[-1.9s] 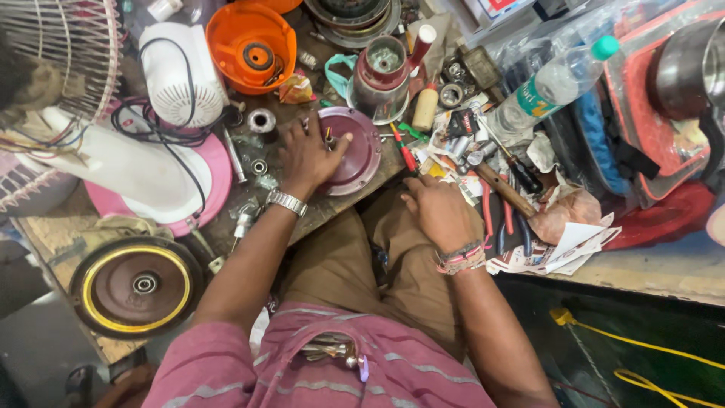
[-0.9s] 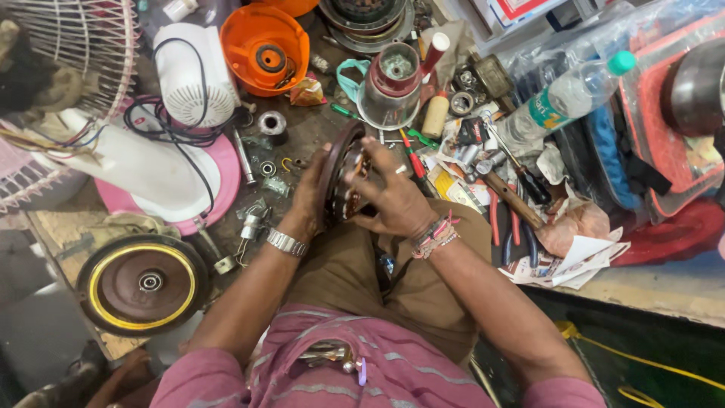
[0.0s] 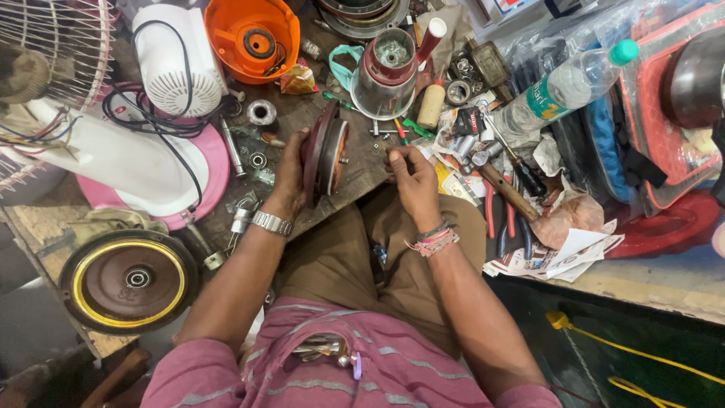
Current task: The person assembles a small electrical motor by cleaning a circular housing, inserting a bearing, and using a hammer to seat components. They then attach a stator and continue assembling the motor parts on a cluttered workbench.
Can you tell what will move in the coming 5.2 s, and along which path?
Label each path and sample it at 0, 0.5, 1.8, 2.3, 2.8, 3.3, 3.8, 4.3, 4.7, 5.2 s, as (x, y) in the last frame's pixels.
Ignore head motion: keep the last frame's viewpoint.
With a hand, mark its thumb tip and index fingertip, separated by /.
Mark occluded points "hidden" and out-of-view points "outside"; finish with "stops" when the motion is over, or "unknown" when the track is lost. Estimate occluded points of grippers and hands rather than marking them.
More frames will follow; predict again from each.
ball-peen hammer with wooden handle: (505, 188) (505, 188) (505, 188) (494, 176) (473, 136) (510, 104) (495, 117) (409, 111) (388, 163) (693, 292)
hollow steel cylinder (bearing driver): (262, 113) (262, 113) (320, 103) (337, 130) (339, 134) (347, 143) (350, 148) (347, 144) (336, 139) (334, 138)
left hand: (303, 131)/(328, 138) (332, 132)/(310, 108) (336, 115)/(318, 84) (354, 145)/(330, 116) (353, 149)/(332, 124) (359, 159)/(342, 128) (356, 163)/(343, 129) (352, 164)/(337, 128) (350, 156)/(330, 124) (349, 154)/(328, 124)
right hand: (393, 155)/(388, 156) (398, 157)/(402, 150) (400, 168)/(402, 161) (499, 205)/(508, 183) (473, 174)/(475, 156) (414, 150)/(428, 123) (418, 158)/(428, 131) (401, 152)/(404, 149) (389, 200)/(403, 176) (430, 203)/(451, 169)

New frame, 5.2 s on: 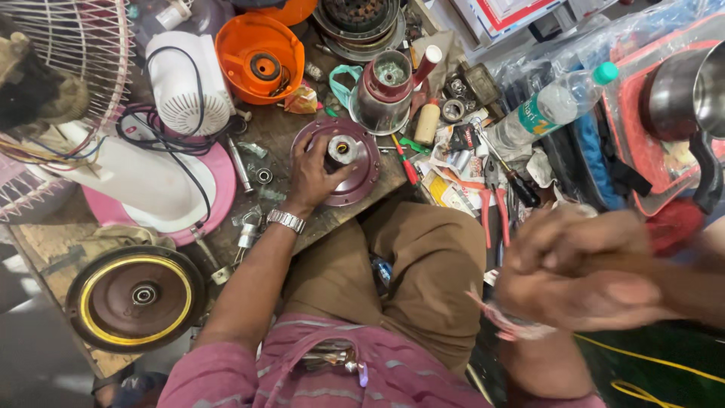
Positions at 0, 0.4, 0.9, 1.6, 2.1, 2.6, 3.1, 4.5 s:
ball-peen hammer with wooden handle: (685, 289) (603, 181) (682, 241) (388, 183) (389, 184) (397, 185) (398, 182) (499, 200)
hollow steel cylinder (bearing driver): (341, 151) (341, 156) (337, 152) (345, 154) (349, 163) (347, 159) (348, 143) (270, 129)
left hand: (355, 167)/(335, 137) (353, 171)/(336, 135) (350, 166)/(331, 132) (351, 171)/(337, 134) (356, 174)/(335, 127) (352, 174)/(342, 138) (350, 165)/(330, 115) (346, 146)/(306, 113)
right hand: (437, 211)/(456, 179) (493, 239)/(516, 200) (491, 224)/(492, 220) (392, 210)/(405, 190) (395, 209)/(403, 191) (406, 206)/(417, 193) (393, 207)/(401, 193) (390, 191)/(391, 171)

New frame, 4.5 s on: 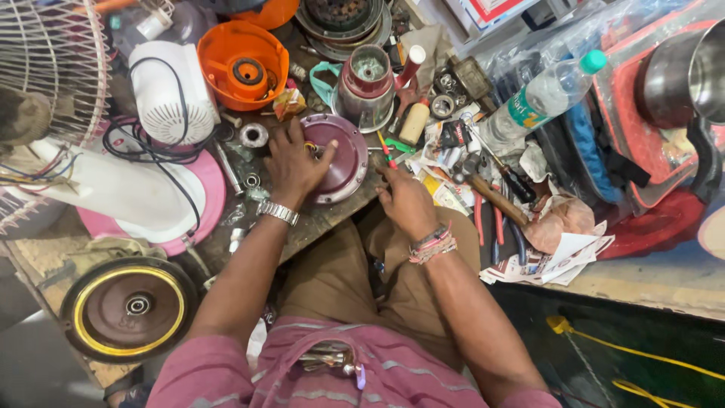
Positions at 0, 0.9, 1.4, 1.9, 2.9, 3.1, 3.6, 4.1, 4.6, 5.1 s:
maroon motor housing with copper stator: (328, 158) (322, 167) (310, 162) (312, 164) (324, 180) (314, 172) (320, 149) (320, 149) (280, 176) (302, 182)
left hand: (333, 149)/(291, 118) (308, 141)/(331, 131) (282, 137)/(310, 132) (290, 148)/(319, 148) (303, 161)/(317, 174) (286, 147)/(299, 159) (212, 252)/(174, 276) (204, 306)/(175, 297) (213, 304)/(185, 290) (257, 180)/(251, 176)
right hand: (379, 191)/(380, 171) (341, 212)/(327, 168) (373, 181)/(374, 199) (374, 181)/(373, 192) (379, 176)/(382, 180) (372, 182)/(375, 181) (351, 219)/(353, 203) (348, 224)/(347, 211) (312, 222)/(295, 202) (342, 194)/(362, 180)

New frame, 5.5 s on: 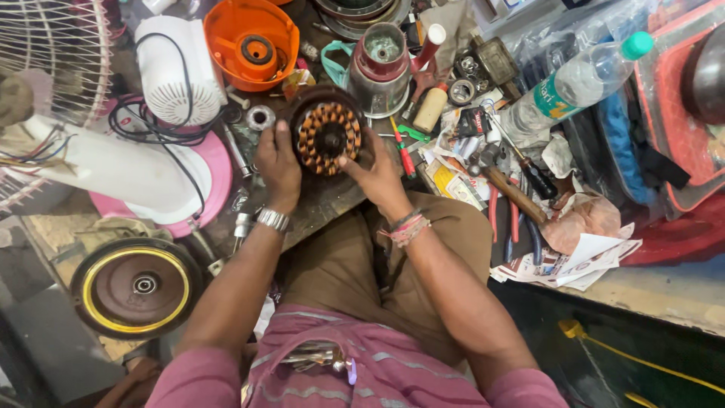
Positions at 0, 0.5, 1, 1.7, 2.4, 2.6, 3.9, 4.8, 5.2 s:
maroon motor housing with copper stator: (326, 131) (334, 127) (322, 140) (291, 142) stops
round cream motor cover with yellow inner ring: (136, 288) (136, 288) (136, 288) (136, 288) (140, 309) (148, 309) (156, 292) (163, 310) (162, 302)
ball-peen hammer with wooden handle: (507, 190) (502, 176) (496, 180) (256, 280) (226, 280) (219, 280) (219, 309) (223, 297) (239, 282)
left hand: (281, 125)/(286, 131) (304, 147)/(287, 114) (299, 179)/(272, 137) (206, 296)/(177, 288) (208, 303)/(181, 287) (211, 304)/(187, 298) (224, 305)/(198, 297) (230, 302)/(205, 298) (213, 269)/(191, 280)
right hand: (341, 161)/(365, 128) (491, 179)/(505, 160) (493, 189)/(506, 184) (261, 294)/(271, 275) (233, 298)/(247, 275) (234, 295)/(245, 272) (234, 313)/(235, 287) (235, 303)/(248, 280) (252, 289)/(267, 273)

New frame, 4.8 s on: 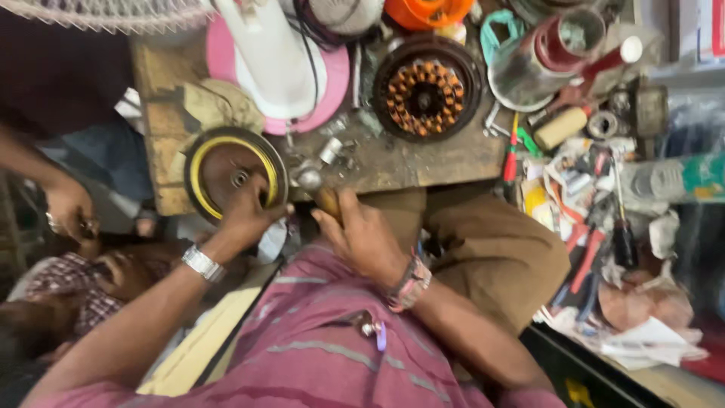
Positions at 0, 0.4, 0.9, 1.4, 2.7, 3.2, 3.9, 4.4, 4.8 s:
maroon motor housing with copper stator: (427, 91) (427, 91) (427, 91) (427, 91) (427, 91) (427, 91) (438, 86) (454, 84) (432, 75)
round cream motor cover with yellow inner ring: (236, 176) (237, 168) (244, 154) (241, 159) (266, 164) (493, 174) (564, 175) (558, 170) (561, 163)
ball-peen hammer with wooden handle: (326, 202) (336, 195) (357, 186) (430, 175) (565, 182) stops
left hand: (293, 205)/(273, 187) (295, 166)/(269, 164) (283, 207)/(275, 178) (295, 209)/(299, 190) (263, 156)/(289, 129) (527, 99)/(560, 35) (411, 54)/(418, 77) (465, 34)/(485, 40) (437, 67)/(475, 73)
right hand: (314, 211)/(333, 196) (328, 206)/(345, 200) (348, 201)/(363, 193) (425, 192)/(437, 177) (451, 187)/(459, 154) (555, 168)/(507, 126) (600, 176)/(576, 130) (593, 174)/(567, 126) (607, 182)/(584, 131)

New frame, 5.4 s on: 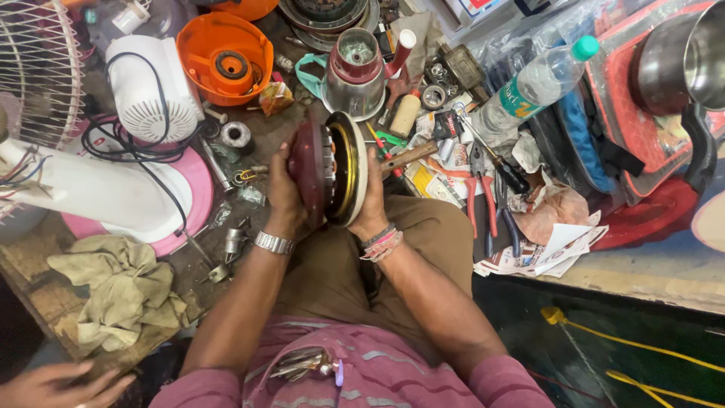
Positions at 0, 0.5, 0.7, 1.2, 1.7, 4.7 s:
maroon motor housing with copper stator: (310, 170) (324, 167) (329, 166) (342, 164) (353, 174) (262, 217)
round cream motor cover with yellow inner ring: (347, 168) (352, 166) (354, 166) (371, 164) (382, 176) (294, 199)
left hand: (284, 145)/(304, 129) (297, 146)/(314, 130) (299, 146)/(315, 133) (310, 143)/(319, 125) (336, 149)/(337, 122) (285, 179)/(295, 159)
right hand: (374, 151)/(336, 146) (374, 149)/(334, 142) (376, 148)/(336, 142) (387, 146)/(352, 136) (375, 146)/(345, 139) unknown

